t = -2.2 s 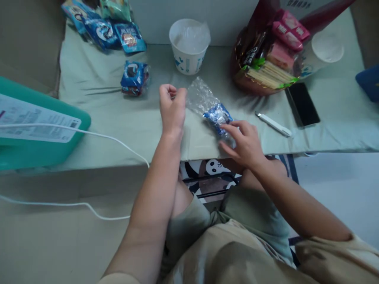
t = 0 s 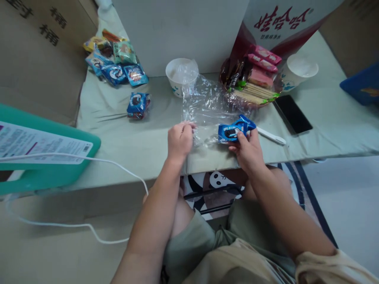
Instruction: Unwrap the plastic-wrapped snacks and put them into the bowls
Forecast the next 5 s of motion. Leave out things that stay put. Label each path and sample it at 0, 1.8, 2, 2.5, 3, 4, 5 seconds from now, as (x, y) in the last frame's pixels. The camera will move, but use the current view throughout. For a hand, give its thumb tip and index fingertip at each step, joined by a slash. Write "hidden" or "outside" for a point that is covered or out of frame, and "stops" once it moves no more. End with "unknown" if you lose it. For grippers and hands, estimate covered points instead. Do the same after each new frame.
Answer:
blue cookie packet: (231, 133) (254, 151) (258, 150) (246, 46) (293, 71) hidden (287, 77)
blue cookie packet: (246, 125) (244, 145) (247, 142) hidden hidden hidden (239, 75)
clear plastic wrap: (204, 110) (223, 119) (220, 117) (222, 125) (222, 121) (223, 123) (220, 127)
left hand: (190, 127)/(197, 132) (203, 119)/(205, 123) (201, 120)/(202, 124) (197, 120)/(198, 125) (202, 119)/(202, 125) (200, 118)/(202, 123) (194, 118)/(195, 121)
right hand: (235, 130)/(241, 128) (260, 144)/(256, 145) (268, 144)/(265, 144) (258, 38)/(260, 33) (303, 67)/(308, 62) unknown

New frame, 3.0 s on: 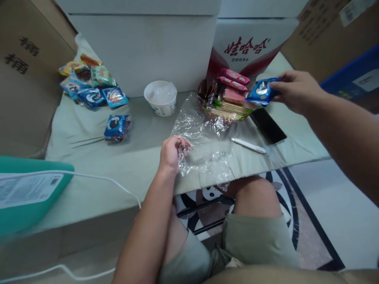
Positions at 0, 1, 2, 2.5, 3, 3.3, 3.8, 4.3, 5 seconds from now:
clear plastic wrap: (203, 142) (203, 143) (201, 147) (201, 164) (211, 166) (205, 169) (201, 172) (195, 169) (197, 163)
left hand: (182, 141)/(183, 146) (181, 140)/(183, 145) (175, 140)/(176, 143) (160, 152)/(163, 153) (184, 189)/(194, 174) (171, 158)/(174, 163) (168, 160)/(168, 159) (172, 167)/(169, 149) (193, 166)/(193, 165)

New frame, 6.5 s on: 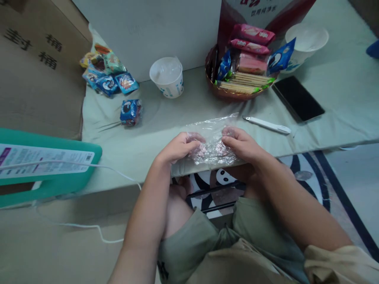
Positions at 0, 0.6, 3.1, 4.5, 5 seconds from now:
blue cookie packet: (281, 57) (281, 57) (282, 53) outside outside
blue cookie packet: (224, 65) (224, 65) (225, 60) (345, 8) outside
clear plastic wrap: (210, 144) (210, 136) hidden hidden hidden
brown basket of snacks: (240, 71) (240, 71) (244, 66) (359, 12) outside
left hand: (205, 145)/(204, 143) (194, 132)/(191, 121) (217, 49)/(214, 61) (326, 12)/(326, 22) (299, 6)/(299, 33)
right hand: (218, 140)/(222, 138) (218, 145)/(221, 130) (313, 73)/(321, 54) unknown

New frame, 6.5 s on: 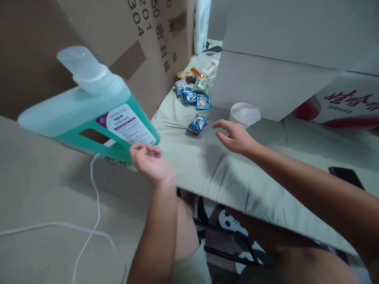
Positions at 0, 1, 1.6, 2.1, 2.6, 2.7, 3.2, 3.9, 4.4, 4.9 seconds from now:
blue and brown snack packet bundle: (197, 125) (197, 125) (197, 125) (201, 124) (245, 149) (247, 157) (255, 156) (258, 161) (261, 162) (259, 171)
clear plastic wrap: (200, 127) (200, 127) (200, 127) (204, 126) (245, 149) (248, 157) (257, 154) (259, 161) (263, 159) (243, 160)
white utility knife: hidden hidden hidden hidden (313, 189) (301, 181) (283, 165) (295, 182) (313, 183) (313, 183)
clear plastic bowl: (212, 63) (202, 54) (248, 125) (297, 131) stops
white snack packet: hidden (209, 56) (241, 130) (288, 131) stops
left hand: (173, 135)/(173, 142) (206, 134)/(206, 137) (197, 131)/(196, 127) (208, 134)/(206, 126) (245, 140)/(243, 149) (252, 153)/(246, 152) (259, 163)/(253, 147) (259, 167)/(253, 152) (266, 169)/(261, 161) (235, 153)/(233, 150)
right hand: (215, 133)/(208, 129) (177, 71)/(178, 71) (258, 149)/(247, 151) (295, 173)/(289, 166) (307, 191)/(303, 183) (297, 184)/(291, 176) (281, 174)/(278, 171) (298, 185)/(293, 182) (274, 179)/(271, 165) (264, 180)/(264, 169)

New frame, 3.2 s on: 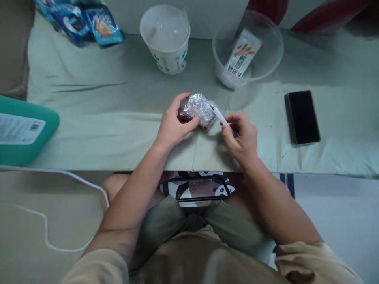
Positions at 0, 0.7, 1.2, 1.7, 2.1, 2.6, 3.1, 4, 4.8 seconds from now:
blue and brown snack packet bundle: (197, 111) (203, 117) (203, 117) (204, 130) (200, 134) (200, 129) (195, 131) (198, 123) (244, 118)
clear plastic wrap: (198, 109) (203, 116) (204, 114) (181, 122) (185, 128) (189, 126) (180, 130) (181, 141) (182, 125)
white utility knife: (220, 117) (238, 130) (254, 128) stops
left hand: (198, 120)/(190, 99) (200, 126)/(191, 108) (205, 127)/(198, 117) (164, 116)/(159, 113) (175, 116)/(169, 111) (135, 105)/(133, 115) (161, 137)/(150, 142) (167, 142)/(160, 143) (147, 116)/(149, 119)
right hand: (222, 128)/(220, 125) (245, 134)/(241, 132) (217, 136)/(213, 119) (208, 140)/(208, 125) (209, 135)/(204, 124) (246, 119)/(245, 121) (208, 159)/(204, 153) (203, 139)/(199, 120) (235, 119)/(247, 101)

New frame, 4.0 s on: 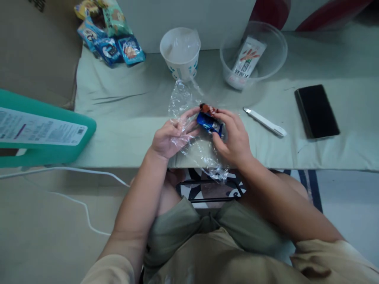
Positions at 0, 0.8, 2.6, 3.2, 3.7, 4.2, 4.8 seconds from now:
blue and brown snack packet bundle: (210, 120) (254, 112) (234, 9) (251, 65) stops
clear plastic wrap: (195, 134) (194, 120) (203, 123) (202, 126) (195, 114) (200, 121) (205, 125)
white snack packet: (247, 61) (247, 61) (207, 49) (141, 87) stops
left hand: (185, 133)/(178, 135) (167, 114)/(168, 115) (183, 108)/(182, 117) (179, 106)/(182, 110) (165, 103)/(164, 108) (157, 120)/(152, 126) (154, 128)/(155, 117)
right hand: (215, 133)/(211, 115) (245, 111)/(256, 95) outside (277, 24)/(293, 16) (203, 154)/(202, 150) (216, 167)/(210, 154) (275, 124)/(267, 131)

